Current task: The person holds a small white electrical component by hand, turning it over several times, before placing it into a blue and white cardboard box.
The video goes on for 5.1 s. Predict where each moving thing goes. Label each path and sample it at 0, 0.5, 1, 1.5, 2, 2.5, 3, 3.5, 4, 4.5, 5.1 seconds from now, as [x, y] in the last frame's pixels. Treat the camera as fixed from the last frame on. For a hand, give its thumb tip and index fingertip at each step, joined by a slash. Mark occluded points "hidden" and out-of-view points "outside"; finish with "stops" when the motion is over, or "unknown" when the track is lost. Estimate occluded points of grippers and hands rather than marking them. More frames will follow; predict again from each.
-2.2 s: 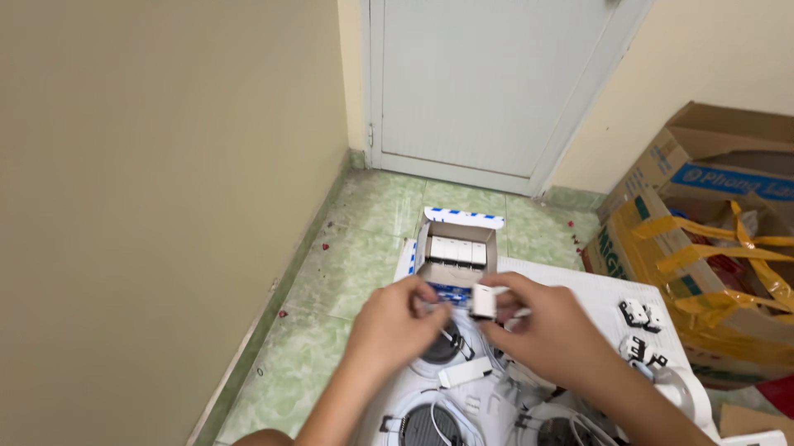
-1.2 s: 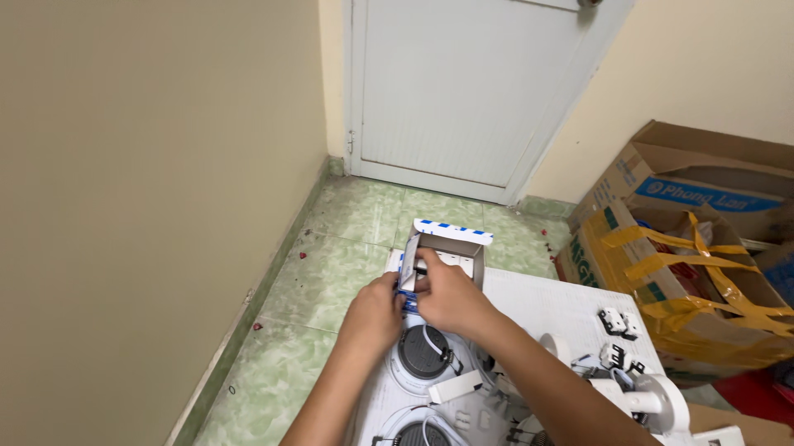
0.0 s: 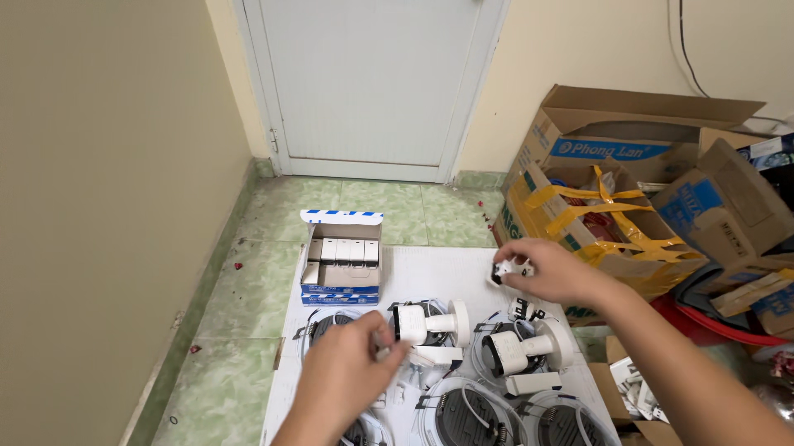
small white switch module: [504, 270] [511, 341] [496, 339] stops
left hand: [407, 345]/[386, 353] [518, 367]/[521, 307] [492, 366]/[504, 305] [504, 360]/[500, 304] [503, 362]/[504, 315] [513, 364]/[496, 309] [504, 368]/[501, 311] [506, 365]/[501, 309] [503, 360]/[502, 318] [502, 362]/[505, 318] [500, 360]/[496, 313]
right hand: [504, 280]/[495, 265] [522, 311]/[484, 324] [503, 357]/[486, 313] [502, 365]/[499, 309] [516, 346]/[499, 333] [509, 364]/[498, 315] [519, 352]/[496, 318] [506, 364]/[498, 320] [506, 369]/[497, 320] [507, 359]/[491, 321] [495, 372]/[489, 313]

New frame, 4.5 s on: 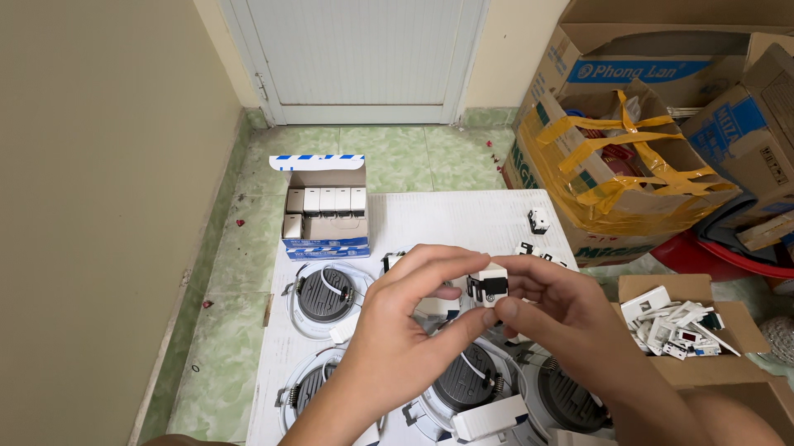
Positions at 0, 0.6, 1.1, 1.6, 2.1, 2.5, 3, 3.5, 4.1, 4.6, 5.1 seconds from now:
small white switch module: [489, 285] [487, 282] [485, 287] [480, 286] [482, 287] [482, 286] [483, 288] [477, 284] [484, 289] [485, 291] [475, 300]
left hand: [492, 310]/[495, 261] [490, 308]/[486, 256] [500, 317]/[487, 257] [477, 300]/[468, 263] [475, 299]/[468, 266] [491, 313]/[469, 259] [485, 307]/[475, 263] [485, 304]/[466, 263] [475, 304]/[468, 267] [455, 302]/[473, 281] [461, 282]/[469, 290]
right hand: [503, 305]/[487, 265] [488, 320]/[483, 256] [489, 321]/[490, 262] [477, 321]/[487, 259] [477, 319]/[489, 264] [484, 318]/[486, 263] [478, 315]/[486, 261] [479, 311]/[484, 257] [474, 322]/[484, 265] [475, 326]/[485, 265] [478, 328]/[471, 273]

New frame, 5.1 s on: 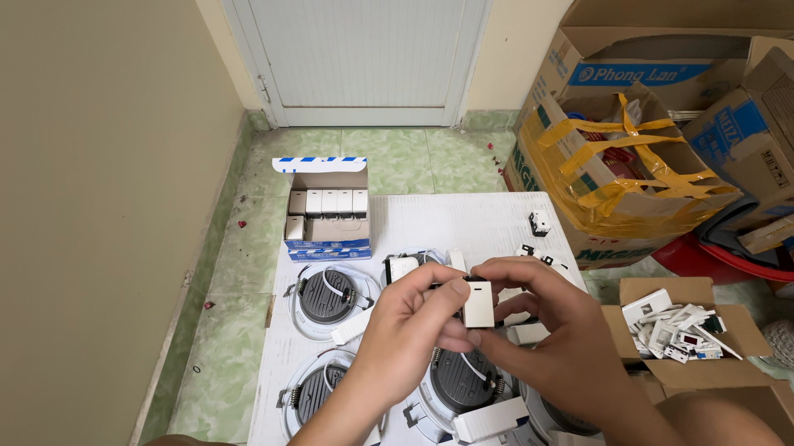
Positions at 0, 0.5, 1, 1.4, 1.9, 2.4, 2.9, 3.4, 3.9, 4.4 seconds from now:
small white switch module: [478, 302] [478, 297] [472, 305] [475, 301] [375, 272] [326, 215] [308, 225] stops
small white switch module: [540, 223] [540, 223] [540, 223] [540, 223] [540, 223] [540, 223] [540, 223] [540, 223] [541, 215] [531, 302]
left hand: [464, 285]/[472, 292] [475, 315]/[472, 287] [462, 281]/[467, 294] [472, 318]/[468, 289] [306, 259]/[317, 252] [289, 264]/[273, 229] [306, 267]/[290, 237] [323, 271]/[307, 291] [414, 315]/[408, 316] [535, 341]/[532, 263]
right hand: [481, 330]/[473, 276] [468, 328]/[476, 272] [471, 332]/[470, 276] [467, 336]/[475, 276] [380, 305]/[369, 257] [327, 232]/[331, 201] [320, 242]/[313, 201] [509, 183]/[487, 186] [540, 231]/[534, 203] [542, 263]/[493, 281]

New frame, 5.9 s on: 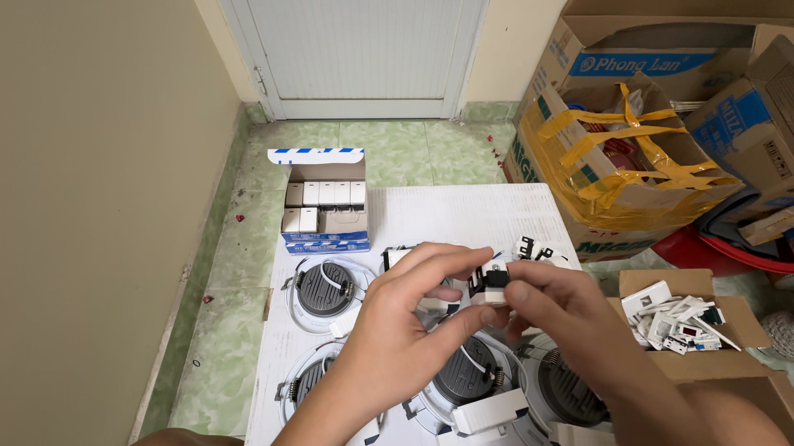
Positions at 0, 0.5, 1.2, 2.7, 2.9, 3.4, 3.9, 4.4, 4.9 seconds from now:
left hand: [490, 310]/[498, 258] [504, 311]/[484, 248] [499, 321]/[496, 259] [501, 320]/[485, 253] [505, 316]/[486, 252] [499, 325]/[500, 261] [493, 312]/[479, 261] [484, 308]/[473, 264] [501, 320]/[474, 264]
right hand: [512, 289]/[500, 277] [499, 310]/[490, 255] [504, 306]/[491, 274] [505, 308]/[495, 266] [503, 314]/[495, 257] [490, 328]/[501, 260] [489, 318]/[497, 254] [482, 327]/[503, 266] [494, 318]/[498, 258]

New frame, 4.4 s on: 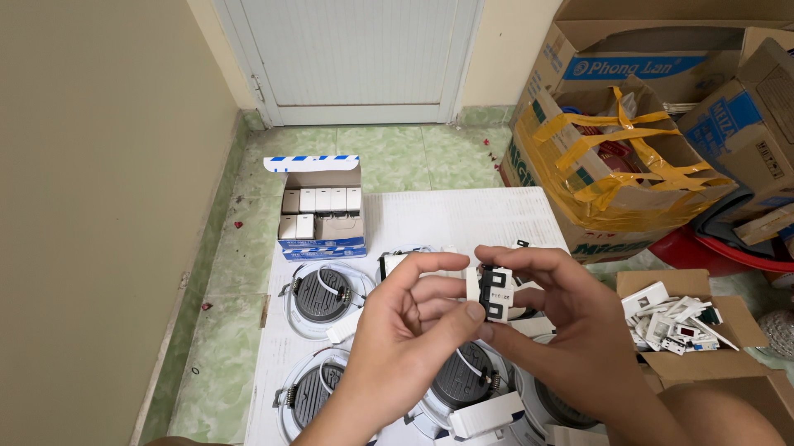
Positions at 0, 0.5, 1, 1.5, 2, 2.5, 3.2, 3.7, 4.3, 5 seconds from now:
small white switch module: [490, 292] [485, 290] [482, 291] [477, 290] [484, 291] [487, 292] [476, 296] [476, 300] [475, 299] [336, 252]
left hand: [478, 310]/[467, 266] [495, 322]/[468, 267] [499, 325]/[473, 267] [486, 314]/[474, 266] [476, 309]/[464, 266] [459, 306]/[474, 286] [475, 311]/[469, 283] [474, 306]/[468, 287] [473, 322]/[465, 284] [296, 256]/[296, 273]
right hand: [477, 328]/[497, 268] [488, 319]/[491, 260] [487, 322]/[488, 265] [479, 319]/[479, 256] [475, 324]/[481, 262] [476, 328]/[486, 265] [471, 327]/[476, 271] [470, 330]/[476, 273] [472, 326]/[474, 273] [346, 279]/[326, 238]

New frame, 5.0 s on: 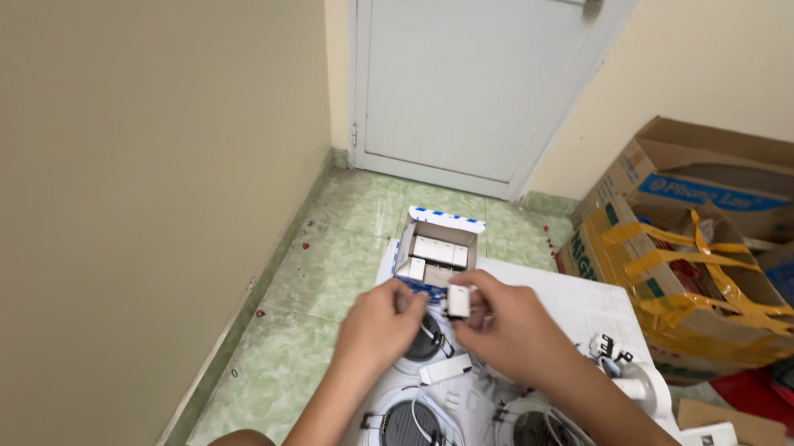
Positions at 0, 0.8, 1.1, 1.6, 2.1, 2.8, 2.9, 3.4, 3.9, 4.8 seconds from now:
small white switch module: [458, 301] [428, 271] stops
small white switch module: [603, 346] [603, 346] [603, 346] [607, 341] [597, 348] [580, 361] [580, 352] [584, 365] [590, 366] [591, 366]
left hand: [426, 296]/[417, 309] [411, 301]/[388, 289] [410, 306]/[385, 292] [441, 324]/[419, 346] [479, 342]/[458, 362] [592, 372]/[584, 344] [594, 366]/[584, 334] [601, 384]/[589, 338] [615, 395]/[608, 349] [619, 391]/[600, 341]
right hand: [461, 327]/[449, 287] [441, 289]/[428, 260] [456, 284]/[445, 249] [609, 346]/[605, 335] [589, 331]/[601, 333] [571, 395]/[598, 342] [597, 387]/[601, 329] [598, 392]/[588, 354] [608, 393]/[594, 345] [604, 398]/[600, 343]

